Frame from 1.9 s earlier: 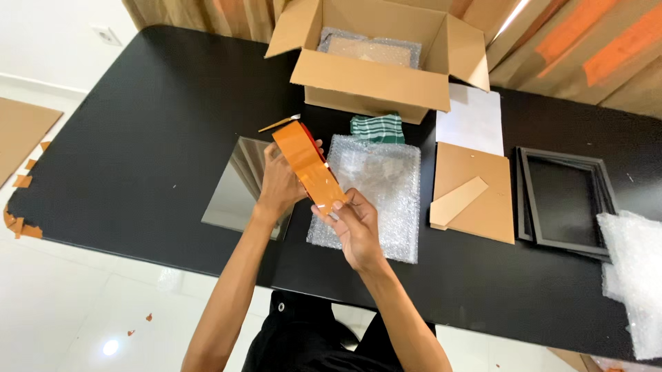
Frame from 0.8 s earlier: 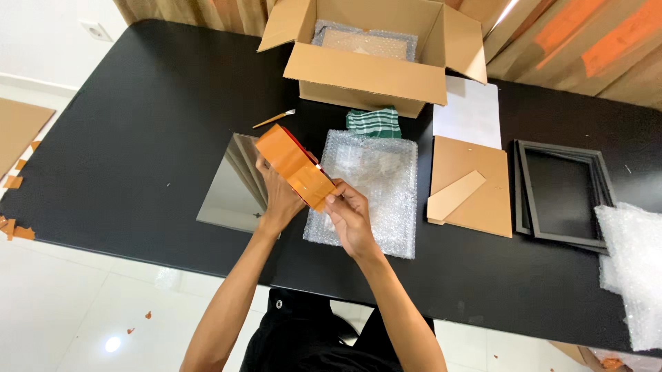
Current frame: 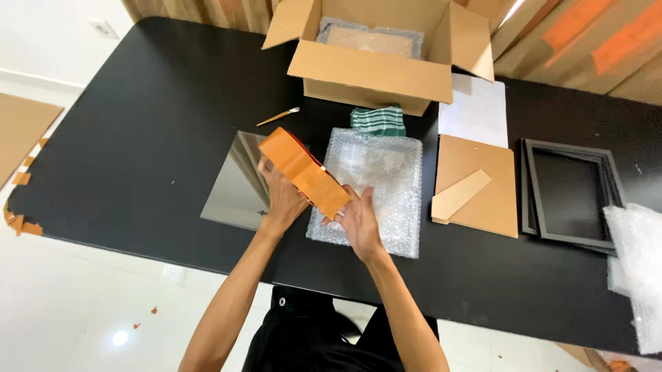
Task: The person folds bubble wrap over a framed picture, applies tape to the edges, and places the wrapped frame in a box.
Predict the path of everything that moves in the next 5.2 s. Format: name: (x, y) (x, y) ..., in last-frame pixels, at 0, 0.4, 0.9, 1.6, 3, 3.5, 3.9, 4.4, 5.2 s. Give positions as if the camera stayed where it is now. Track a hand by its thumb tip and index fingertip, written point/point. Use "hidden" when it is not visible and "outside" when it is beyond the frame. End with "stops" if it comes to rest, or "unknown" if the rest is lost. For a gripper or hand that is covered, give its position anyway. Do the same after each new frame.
red tape dispenser with orange tape roll: (299, 167) (292, 166) (293, 171) (299, 173) (202, 168) (189, 178) (155, 192) (136, 204) (154, 206)
small piece of orange tape: hidden hidden hidden hidden (331, 192) (253, 176) (151, 161) (122, 178) (189, 156)
left hand: (318, 178)/(310, 165) (320, 173)/(311, 162) (320, 191)/(307, 166) (333, 177)/(316, 175) (222, 177)/(218, 164) (202, 203)/(196, 187) (180, 214)/(170, 196) (162, 217)/(150, 210) (183, 218)/(176, 209)
right hand: (369, 185)/(327, 189) (341, 192)/(326, 203) (341, 184)/(318, 185) (342, 183)/(322, 186) (332, 199)/(324, 197) (243, 197)/(250, 183) (164, 205)/(153, 160) (152, 213)/(123, 179) (190, 185)/(192, 156)

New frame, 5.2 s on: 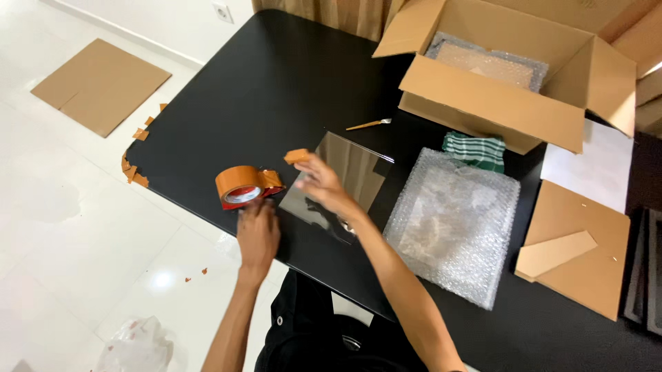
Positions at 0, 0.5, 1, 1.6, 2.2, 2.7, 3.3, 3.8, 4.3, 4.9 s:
small piece of orange tape: (297, 156) (405, 186) (451, 204) (413, 189) (396, 173) (410, 194) (404, 196) (401, 197) (406, 198) (409, 198)
left hand: (273, 210)/(269, 199) (392, 192)/(390, 188) (440, 210)/(436, 208) (410, 193)/(405, 191) (397, 191)/(390, 175) (403, 191)/(401, 193) (397, 193)/(394, 196) (397, 194)/(393, 200) (396, 184)/(390, 192) (414, 214)/(407, 203)
right hand: (292, 184)/(298, 155) (397, 214)/(400, 187) (477, 217)/(472, 195) (431, 189)/(432, 183) (421, 197)/(419, 191) (427, 189)/(425, 187) (415, 198)/(412, 196) (415, 209)/(409, 207) (419, 209)/(412, 207) (499, 237)/(517, 236)

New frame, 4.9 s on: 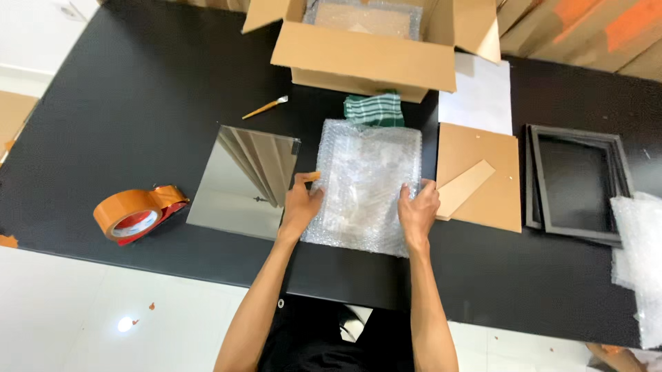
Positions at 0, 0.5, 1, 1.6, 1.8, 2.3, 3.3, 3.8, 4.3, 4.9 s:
small piece of orange tape: (313, 176) (315, 174) (315, 176) (319, 163) hidden hidden hidden hidden hidden hidden
left hand: (321, 191)/(313, 181) (326, 188)/(312, 182) (331, 188)/(317, 180) (324, 176)/(313, 157) (325, 175)/(323, 162) (329, 177)/(334, 174) (332, 175)/(332, 180) (331, 176)/(326, 180) (327, 179)/(321, 177) (213, 210)/(221, 204)
right hand: (407, 189)/(422, 183) (409, 181)/(422, 185) (407, 184)/(418, 187) (412, 182)/(419, 184) (413, 183)/(419, 184) (414, 182)/(420, 183) (412, 179)/(420, 182) (410, 180)/(420, 183) (412, 187)/(422, 182) (266, 190)/(261, 185)

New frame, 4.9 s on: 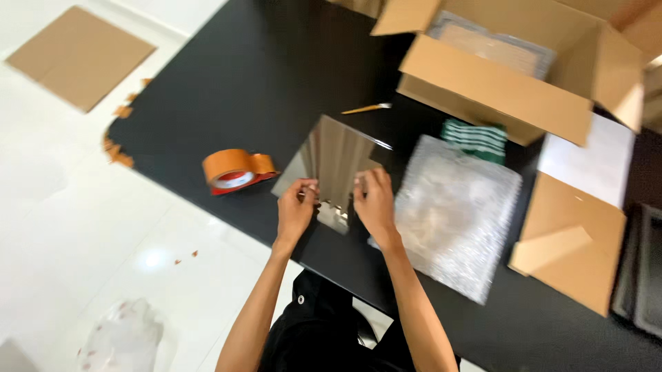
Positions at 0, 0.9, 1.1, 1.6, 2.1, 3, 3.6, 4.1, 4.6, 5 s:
red tape dispenser with orange tape roll: (236, 170) (228, 171) (230, 170) (230, 170) (230, 170) (230, 170) (227, 170) (220, 167) (245, 174) (328, 175)
left hand: (311, 187)/(318, 183) (221, 172)/(227, 173) (229, 182)/(228, 180) (285, 176)/(285, 165) (284, 185)/(282, 178) (222, 195)/(225, 193) (214, 196)/(212, 189) (184, 187)/(188, 179) (204, 163)/(241, 155) (296, 152)/(327, 156)
right hand: (361, 184)/(359, 178) (271, 165)/(261, 156) (267, 178)/(254, 154) (298, 200)/(277, 160) (290, 212)/(276, 173) (256, 174)/(253, 157) (253, 187)/(245, 158) (240, 196)/(247, 167) (257, 202)/(270, 178) (352, 197)/(351, 190)

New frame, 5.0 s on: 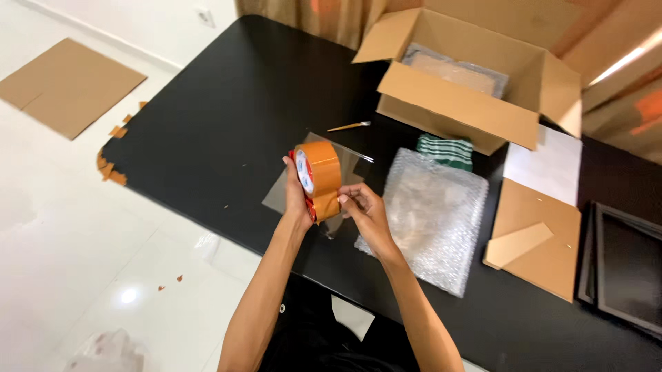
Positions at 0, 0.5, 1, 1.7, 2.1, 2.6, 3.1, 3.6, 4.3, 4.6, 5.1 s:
red tape dispenser with orange tape roll: (318, 179) (361, 173) (352, 172) (343, 170) (348, 169) (345, 169) (339, 173) (336, 177) (341, 180) (341, 176) (328, 182)
left hand: (288, 157)/(316, 162) (339, 154)/(359, 157) (326, 150)/(350, 150) (303, 144)/(323, 126) (306, 144)/(338, 130) (310, 144)/(339, 132) (304, 146)/(338, 142) (310, 159)/(343, 159) (331, 166)/(335, 165) (339, 167)/(325, 157) (343, 156)/(326, 157)
right hand: (340, 196)/(339, 191) (378, 222)/(366, 228) (362, 218)/(358, 223) (378, 222)/(354, 224) (381, 206)/(362, 214) (372, 214)/(368, 225) (370, 218)/(364, 229) (367, 221)/(362, 233) (374, 220)/(370, 232) (374, 220)/(372, 232) (358, 225)/(356, 241)

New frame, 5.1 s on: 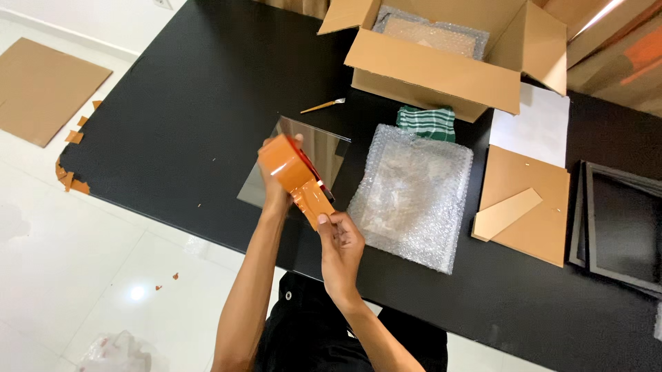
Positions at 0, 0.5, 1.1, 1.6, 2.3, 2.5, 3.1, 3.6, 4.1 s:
red tape dispenser with orange tape roll: (291, 169) (286, 178) (286, 183) (278, 184) (279, 182) (277, 181) (277, 188) (281, 206) (250, 194)
left hand: (305, 139)/(289, 142) (300, 141)/(280, 139) (285, 147)/(267, 146) (279, 141)/(267, 142) (276, 137)/(267, 141) (274, 139)/(266, 142) (280, 143)/(276, 149) (306, 158)/(304, 170) (264, 151)/(255, 164)
right hand: (323, 214)/(324, 231) (327, 222)/(324, 237) (337, 229)/(332, 240) (330, 216)/(325, 231) (330, 220)/(320, 226) (329, 226)/(317, 236) (331, 221)/(318, 233) (325, 228)/(313, 229) (331, 235)/(321, 228)

